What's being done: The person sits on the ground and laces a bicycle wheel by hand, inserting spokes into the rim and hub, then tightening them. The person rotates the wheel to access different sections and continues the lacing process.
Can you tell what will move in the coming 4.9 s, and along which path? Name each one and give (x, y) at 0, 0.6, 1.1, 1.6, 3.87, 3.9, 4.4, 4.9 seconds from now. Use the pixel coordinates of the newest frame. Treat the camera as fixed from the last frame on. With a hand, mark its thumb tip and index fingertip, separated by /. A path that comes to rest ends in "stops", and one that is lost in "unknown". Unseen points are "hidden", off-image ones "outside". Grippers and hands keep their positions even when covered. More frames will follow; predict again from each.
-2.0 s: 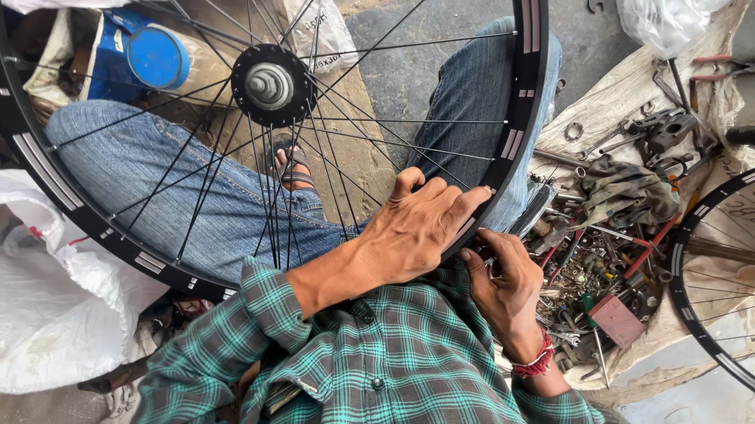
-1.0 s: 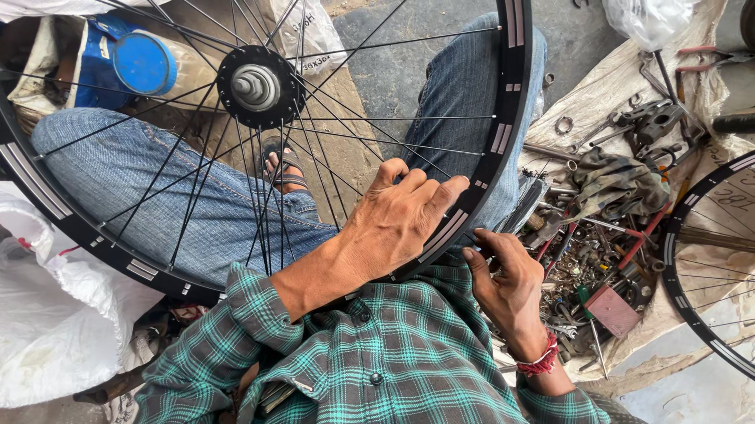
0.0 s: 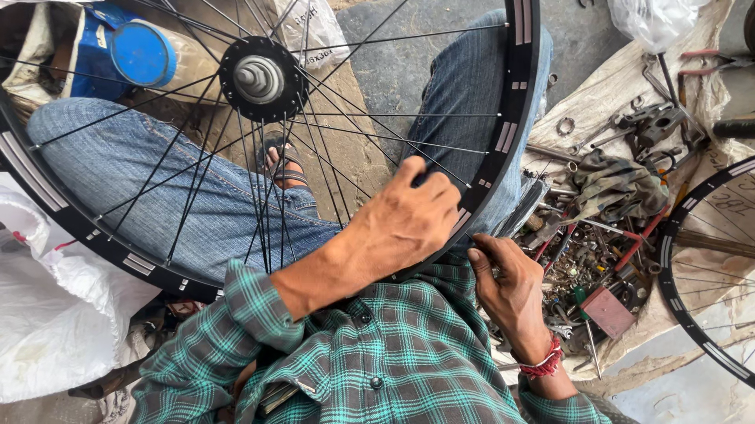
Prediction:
black spoked bicycle wheel: (262, 79) (266, 78) (265, 80) (270, 80) (294, 44) (314, 30) (295, 60) (273, 70)
thin loose spoke: hidden hidden (470, 243) (472, 248) hidden hidden hidden outside
left hand: (449, 221)/(443, 216) (433, 233)/(417, 229) (451, 229)/(428, 228) (455, 225)/(433, 228) outside unknown
right hand: (472, 250)/(475, 238) (475, 251)/(474, 240) (480, 262)/(476, 251) (476, 266)/(479, 256) (519, 79)/(540, 122) (518, 84)/(546, 124) outside outside

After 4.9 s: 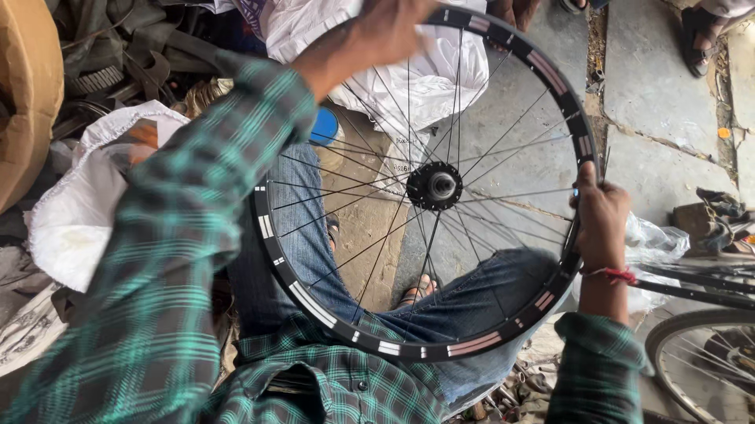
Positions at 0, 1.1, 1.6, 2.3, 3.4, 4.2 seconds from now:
black spoked bicycle wheel: (433, 186) (432, 175) (431, 167) (427, 170) (432, 166) (433, 164)
thin loose spoke: (606, 165) (597, 157) (597, 141) hidden hidden hidden
left hand: (449, 53)/(455, 16) (424, 215)/(419, 195) (424, 196)/(421, 174) (407, 201)/(408, 197) (397, 158)/(408, 178) (401, 134)/(410, 172)
right hand: (590, 164)/(580, 188) (578, 157)/(576, 185) (576, 144)/(577, 173) (558, 145)/(565, 170) (558, 144)/(572, 167) (551, 148)/(577, 172)

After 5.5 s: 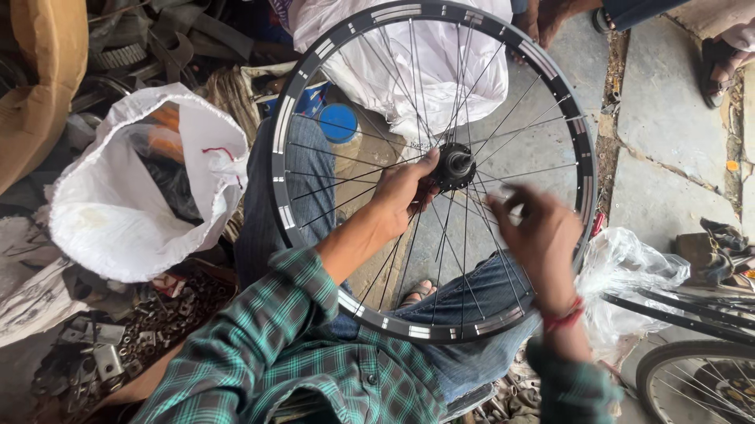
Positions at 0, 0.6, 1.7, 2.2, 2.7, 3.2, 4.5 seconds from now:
thin loose spoke: hidden hidden hidden hidden hidden (597, 247) (578, 276)
left hand: (436, 153)/(434, 176) (445, 201)/(436, 190) (463, 214)/(444, 208) (456, 212)/(451, 198) (457, 196)/(456, 210) (458, 198)/(460, 210) (456, 216)/(455, 208)
right hand: (486, 197)/(503, 186) (481, 238)/(492, 228) (433, 245)/(457, 234) (501, 237)/(516, 226) (538, 223)/(537, 240) (523, 227)/(522, 221) (483, 252)/(496, 245)

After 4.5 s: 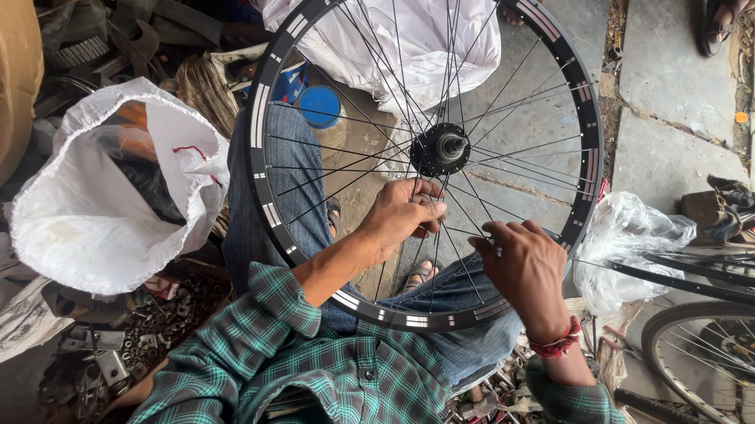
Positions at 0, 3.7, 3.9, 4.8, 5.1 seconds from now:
black spoked bicycle wheel: (440, 150) (442, 179) (443, 175) (466, 177) (454, 175)
left hand: (442, 207)/(441, 198) (452, 307)/(436, 280) (459, 306)/(447, 278) (468, 327)/(472, 308) (467, 319)/(469, 308)
right hand: (474, 241)/(486, 232) (578, 160)/(580, 170) (584, 184)/(583, 196) (498, 300)/(499, 294) (508, 295)/(505, 293)

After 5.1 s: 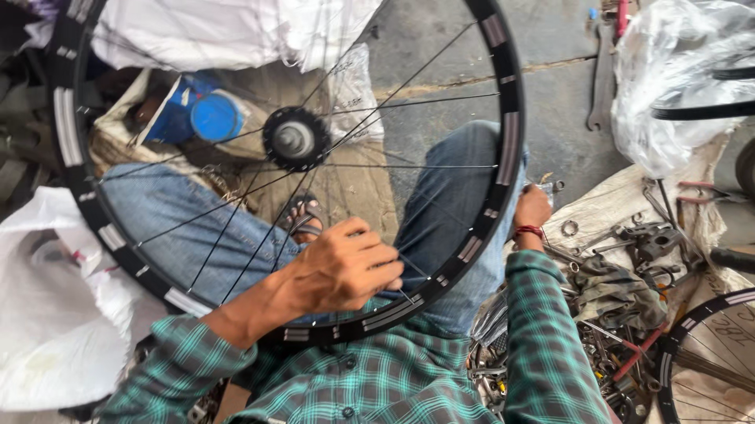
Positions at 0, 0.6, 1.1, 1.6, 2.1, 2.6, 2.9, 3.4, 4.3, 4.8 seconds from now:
black spoked bicycle wheel: (295, 139) (283, 141) (278, 141) (287, 142) (289, 138) (288, 134) (279, 140) (295, 137) (306, 135) (309, 136)
thin loose spoke: hidden hidden (396, 284) (413, 254) (411, 254) (417, 257) (408, 250) (446, 229) (446, 237) (446, 238)
small silver spoke nipple: hidden (397, 245) (390, 246) (384, 247) (387, 247) (386, 246) (386, 243) (433, 216) (433, 227) (432, 228)
left hand: (394, 286)/(391, 273) (384, 258)/(393, 242) (375, 254)/(377, 241) (382, 254)/(379, 243) (385, 256)/(381, 246) (384, 254)/(378, 243) (383, 264)/(383, 239) (358, 302)/(344, 291) (368, 271)/(354, 277) (369, 273)/(357, 274)
right hand: (526, 184)/(524, 184) (414, 250)/(398, 242) (385, 251)/(400, 231) (423, 251)/(448, 256) (417, 254)/(440, 258) (412, 260)/(443, 241) (432, 244)/(444, 234) (423, 218)/(440, 217) (425, 228)/(441, 223) (427, 227)/(439, 227)

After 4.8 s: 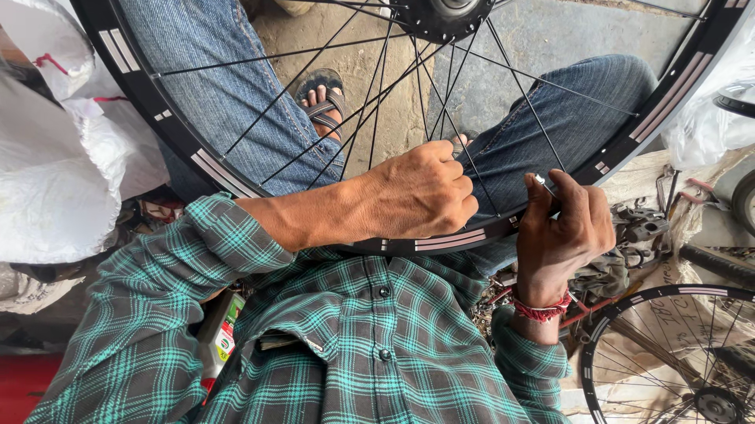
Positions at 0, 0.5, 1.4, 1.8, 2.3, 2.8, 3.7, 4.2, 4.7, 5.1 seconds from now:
black spoked bicycle wheel: (442, 5) (437, 6) (454, 12) (451, 17) (446, 18) outside outside stops
thin loose spoke: (552, 196) (542, 212) (525, 240) (521, 237) (520, 236) hidden hidden hidden hidden hidden
small silver spoke nipple: (539, 179) (533, 193) (521, 217) (516, 214) (515, 214) (515, 212) (488, 226) (487, 258) (481, 255) (481, 253)
left hand: (457, 209)/(441, 206) (456, 202)/(439, 202) (402, 232)/(380, 222) (406, 227)/(385, 221) (411, 227)/(387, 222) (370, 110)/(354, 55) outside outside outside outside
right hand: (530, 176)/(551, 181) (504, 243)/(527, 226) (498, 224)/(522, 212) (497, 222)/(519, 210) (497, 221)/(519, 209) (498, 224)/(521, 210) (486, 229)/(506, 210) (497, 229)/(513, 215) (496, 227)/(514, 218) (487, 223)/(568, 228)

